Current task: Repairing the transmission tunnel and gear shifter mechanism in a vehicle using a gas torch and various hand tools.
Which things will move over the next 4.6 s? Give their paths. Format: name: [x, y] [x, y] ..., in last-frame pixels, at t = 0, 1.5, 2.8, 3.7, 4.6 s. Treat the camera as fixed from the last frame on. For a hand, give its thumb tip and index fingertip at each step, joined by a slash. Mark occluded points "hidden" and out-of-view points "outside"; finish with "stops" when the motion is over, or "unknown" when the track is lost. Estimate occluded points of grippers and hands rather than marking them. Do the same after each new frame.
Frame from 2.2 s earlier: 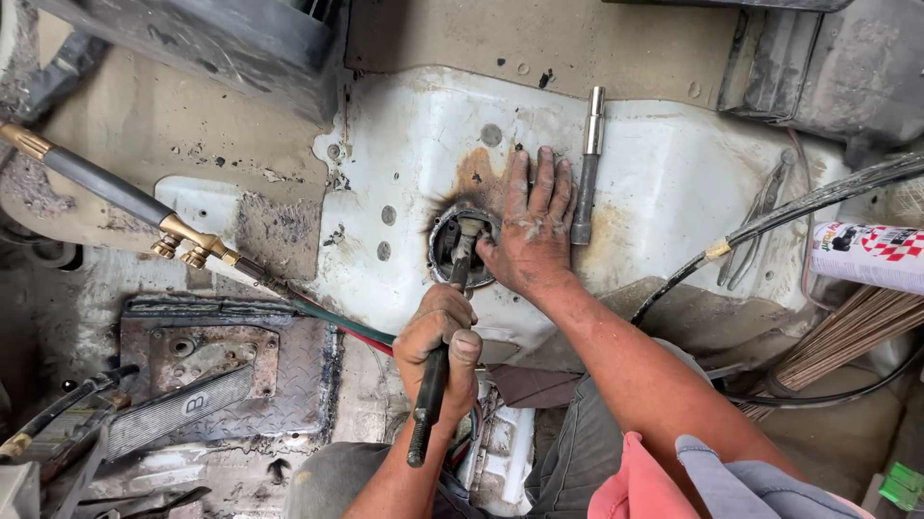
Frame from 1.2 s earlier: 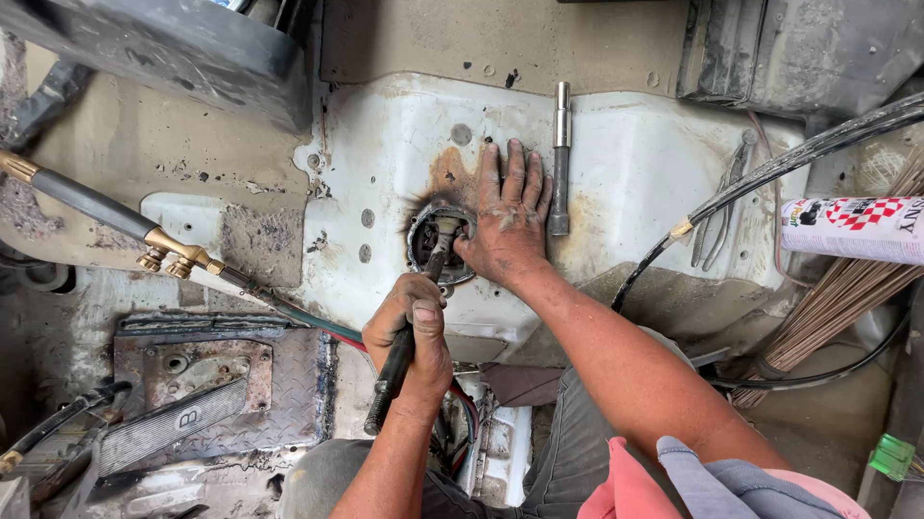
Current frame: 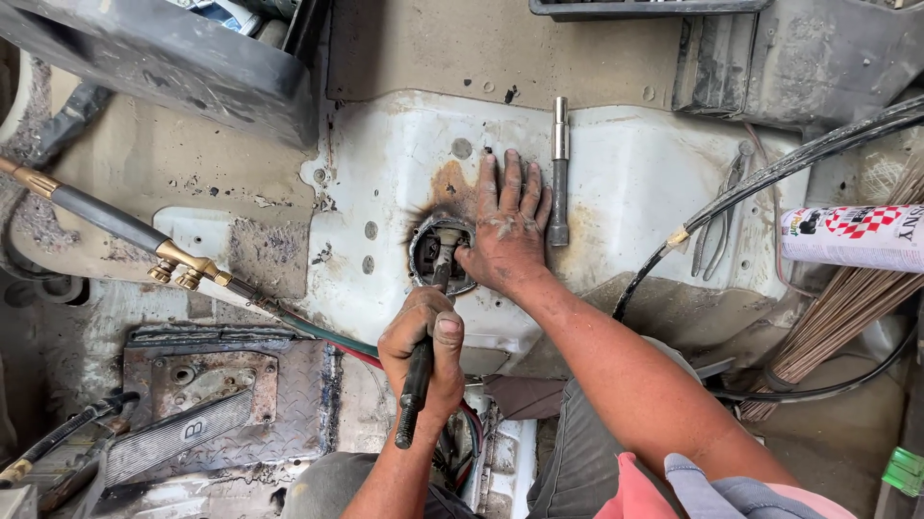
left hand: [458, 309]/[443, 342] [449, 304]/[444, 328] [453, 317]/[451, 332] [463, 318]/[462, 332] [468, 320]/[464, 336]
right hand: [461, 253]/[492, 158] [513, 167]/[512, 145] [460, 266]/[426, 302] [450, 273]/[422, 300] [449, 275]/[428, 306]

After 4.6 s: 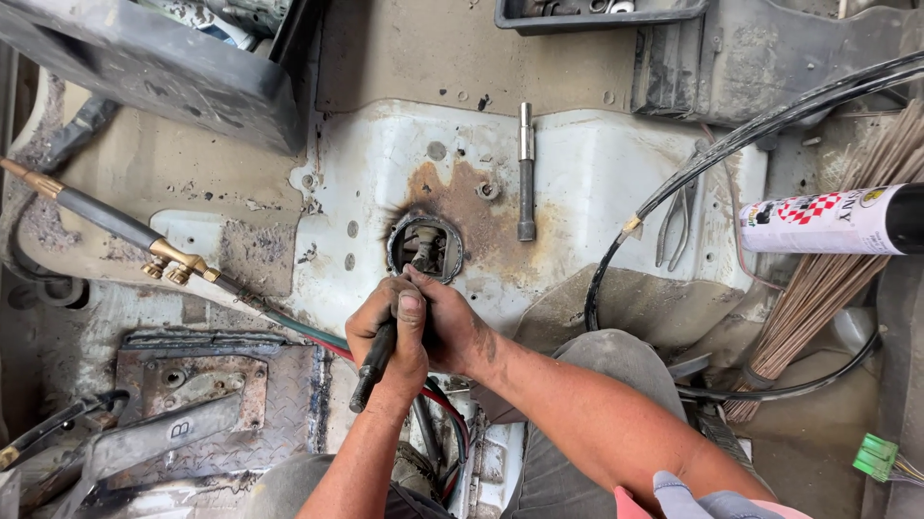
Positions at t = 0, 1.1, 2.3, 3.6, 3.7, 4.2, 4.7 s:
right hand: [414, 266]/[393, 295] [413, 273]/[392, 297] [408, 301]/[383, 308] [411, 299]/[386, 309] stops

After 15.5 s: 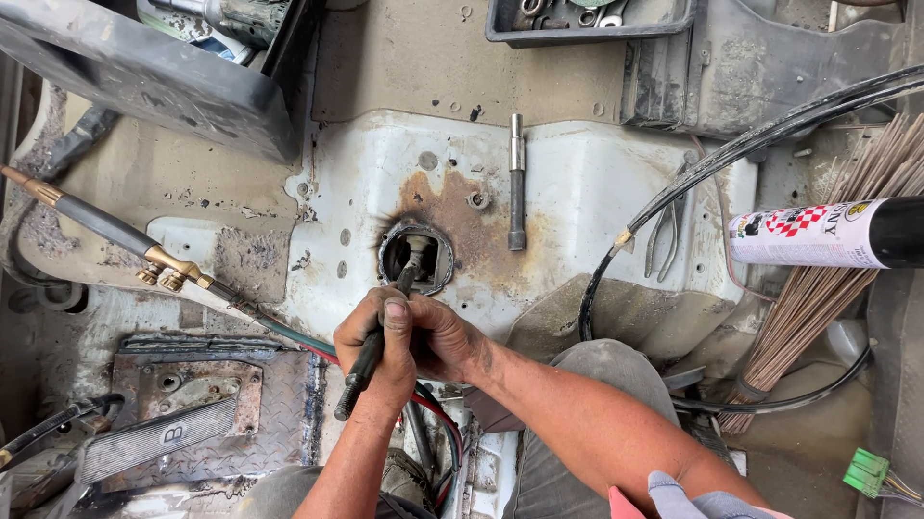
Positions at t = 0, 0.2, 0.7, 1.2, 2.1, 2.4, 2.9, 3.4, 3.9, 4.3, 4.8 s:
black gear shift lever: [372, 343] [371, 343] [372, 343] [374, 341] [375, 341] [377, 341] [373, 338] [369, 341] [373, 321] [371, 298] [408, 289]
left hand: [403, 300]/[409, 315] [403, 300]/[409, 316] [403, 300]/[410, 316] [403, 300]/[410, 316] [405, 299]/[413, 312] [406, 296]/[412, 313] [401, 298]/[406, 316] [381, 312]/[385, 338] [379, 301]/[384, 321] [391, 271]/[384, 270] [440, 271]/[375, 218]
right hand: [401, 302]/[380, 315] [402, 302]/[382, 316] [401, 302]/[383, 316] [403, 302]/[383, 314] [404, 302]/[384, 314] [405, 301]/[385, 314] [402, 299]/[383, 313] [401, 302]/[384, 321] [403, 283]/[386, 316] [403, 251]/[414, 267] [436, 210]/[442, 216]

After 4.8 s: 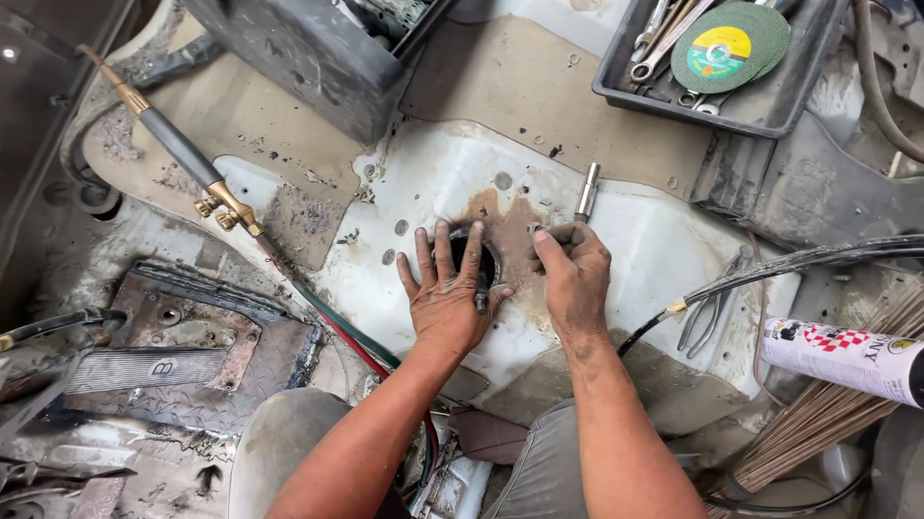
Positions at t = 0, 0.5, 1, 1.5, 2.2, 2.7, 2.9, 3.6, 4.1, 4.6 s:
long black cable with tape: [676, 307] [676, 307] [676, 307] [699, 270] [831, 451] outside outside outside outside outside
left hand: [513, 291]/[475, 226] [524, 296]/[476, 219] [504, 315]/[464, 244] [498, 335]/[464, 255] [496, 325]/[463, 257] [493, 308]/[462, 249] [483, 288]/[458, 240] [487, 291]/[462, 248] [488, 302]/[460, 252] [489, 305]/[464, 253]
right hand: [543, 234]/[544, 241] [554, 233]/[555, 238] [529, 233]/[535, 235] [644, 288]/[656, 298] outside outside outside outside outside outside

